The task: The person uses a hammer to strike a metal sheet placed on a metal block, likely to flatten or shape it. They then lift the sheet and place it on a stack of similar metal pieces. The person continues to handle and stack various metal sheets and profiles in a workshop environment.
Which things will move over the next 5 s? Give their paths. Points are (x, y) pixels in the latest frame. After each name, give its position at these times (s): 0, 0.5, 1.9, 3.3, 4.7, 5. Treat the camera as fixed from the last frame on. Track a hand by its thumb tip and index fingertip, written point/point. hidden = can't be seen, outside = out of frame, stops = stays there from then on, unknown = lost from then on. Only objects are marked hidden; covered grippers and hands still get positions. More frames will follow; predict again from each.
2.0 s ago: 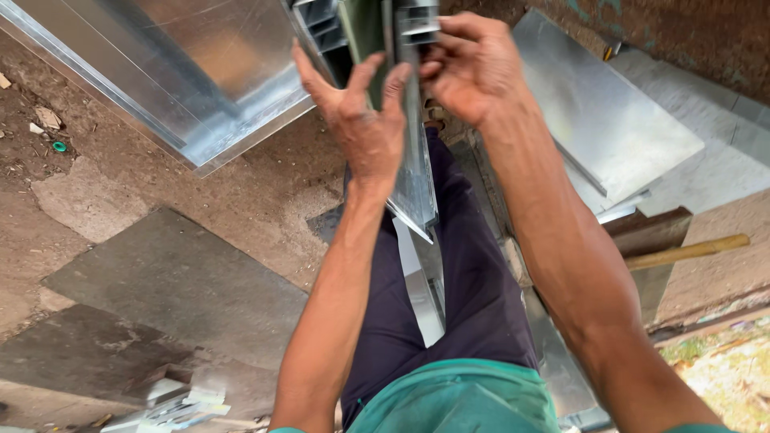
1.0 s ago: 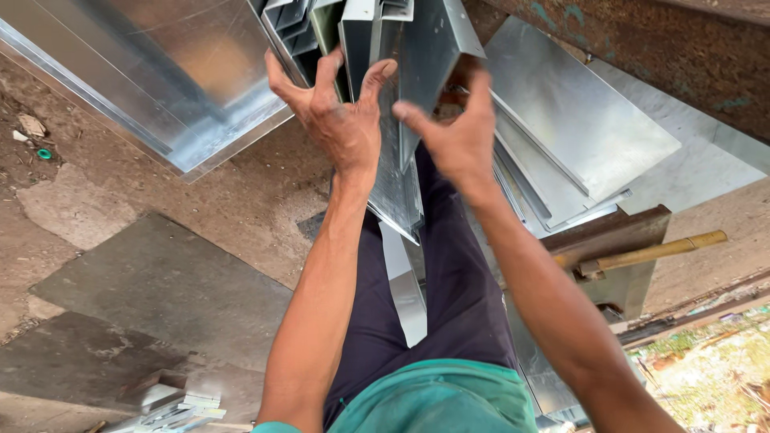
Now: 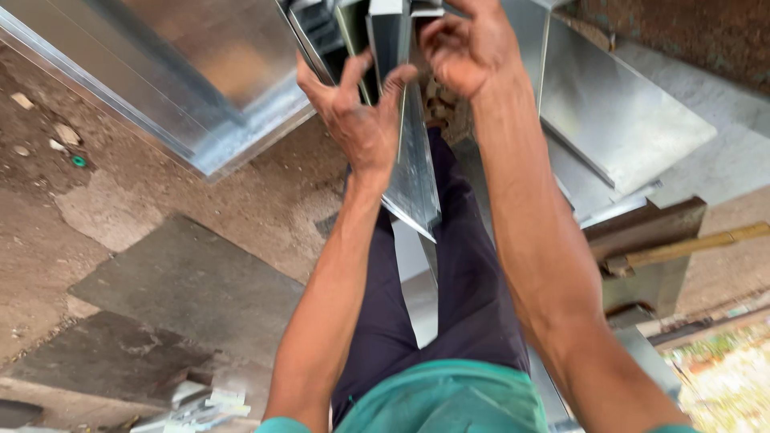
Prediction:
bundle of folded metal sheets: (355, 36) (338, 31) (344, 47) (368, 54) (424, 37) (436, 30)
long shiny flanged metal sheet: (526, 48) (526, 48) (526, 48) (513, 89) (531, 54) (583, 64)
pale flanged sheet with green marks: (426, 30) (438, 78) (560, 282) (529, 207) stops
left hand: (418, 73)/(374, 56) (397, 68)/(359, 66) (411, 68)/(367, 70) (424, 73)/(383, 69) (485, 77)/(438, 54) (466, 64)/(459, 45)
right hand: outside/(438, 0) (429, 88)/(460, 62) (577, 329)/(616, 306) (574, 141)/(607, 138) (570, 40)/(604, 42) (492, 120)/(519, 101)

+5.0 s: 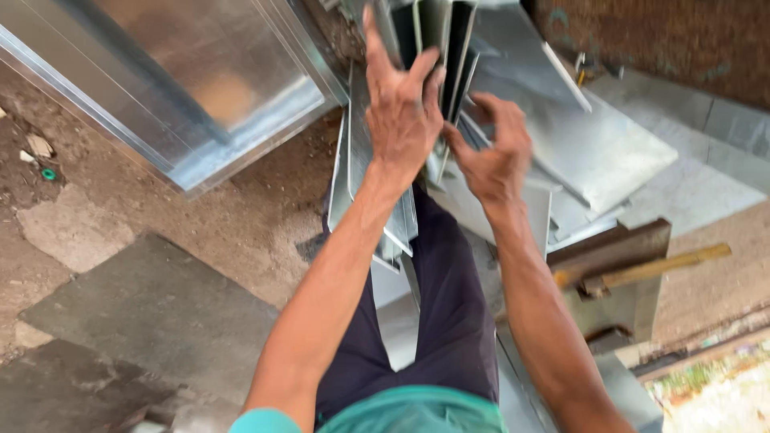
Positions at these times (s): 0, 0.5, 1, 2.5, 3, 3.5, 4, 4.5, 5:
bundle of folded metal sheets: (415, 36) (400, 39) (365, 41) (318, 37) (355, 65) (373, 13) (345, 59) (352, 62) (339, 27)
light gray flanged metal sheet: hidden hidden hidden (412, 25) (642, 152) outside (512, 246) (428, 145) (411, 189)
left hand: (443, 69)/(436, 51) (442, 77)/(406, 25) (405, 85)/(338, 28) (317, 107)/(236, 47) (390, 117)/(323, 62) (430, 57)/(386, 21) (352, 97)/(332, 79) (362, 109)/(341, 108) (383, 108)/(363, 111)
right hand: (468, 125)/(493, 107) (469, 102)/(487, 75) (422, 117)/(474, 72) (440, 110)/(444, 92) (685, 258)/(665, 291) outside (582, 326)/(587, 311) (454, 207)/(453, 195) (425, 129)/(424, 116)

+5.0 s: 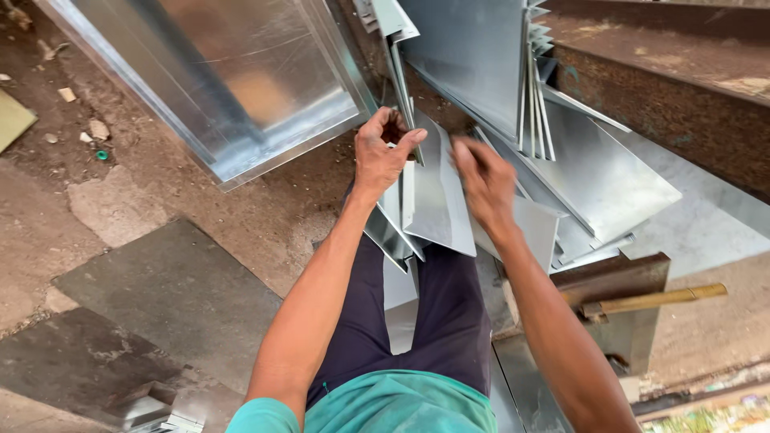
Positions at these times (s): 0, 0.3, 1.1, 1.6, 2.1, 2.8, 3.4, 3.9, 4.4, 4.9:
bundle of folded metal sheets: (397, 66) (380, 47) (368, 74) (374, 84) (414, 59) (454, 130) (454, 130) hidden hidden hidden
light gray flanged metal sheet: (438, 192) (438, 192) (438, 192) (438, 192) (438, 192) (438, 192) (450, 182) (476, 169) hidden hidden
long white flanged metal sheet: hidden hidden (391, 29) (442, 58) (591, 258) (627, 336) (562, 240) (583, 229) outside (484, 256)
stack of short galvanized sheets: (391, 229) (391, 229) (391, 229) (391, 229) (391, 229) (398, 188) (412, 149) (453, 109) (480, 145) (488, 188)
left hand: (421, 130)/(403, 130) (404, 142)/(396, 138) (393, 158)/(386, 144) (393, 162)/(390, 143) (462, 113)/(445, 103) (408, 209)/(381, 205) (425, 161)/(417, 156) (477, 89)/(417, 62) (469, 133)/(465, 129) (395, 248)/(400, 247)
right hand: (454, 151)/(455, 140) (390, 132)/(397, 102) (406, 108)/(406, 85) (472, 125)/(484, 96) (650, 429)/(664, 401) outside (605, 322)/(613, 309) (632, 312)/(642, 302) outside (528, 284)/(530, 275)

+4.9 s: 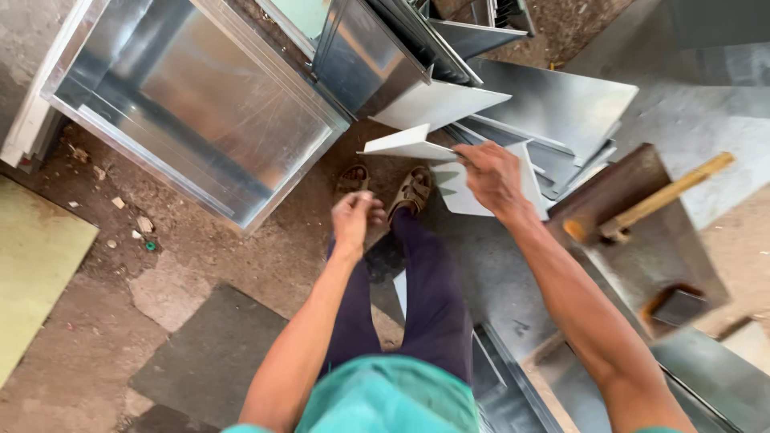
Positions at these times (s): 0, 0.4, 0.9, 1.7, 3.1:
pale flanged sheet with green marks: (475, 192) (475, 192) (475, 192) (494, 205) (444, 123)
long white flanged metal sheet: (411, 144) (466, 99) (437, 120) (440, 171) (425, 117)
left hand: (363, 194)/(369, 194) (375, 211)/(379, 211) (405, 178)/(394, 174) (439, 190)/(398, 190) (419, 99)/(387, 89)
right hand: (462, 158)/(458, 148) (456, 111)/(451, 88) (455, 128)/(458, 107) (503, 208)/(509, 193) (448, 191)/(452, 173)

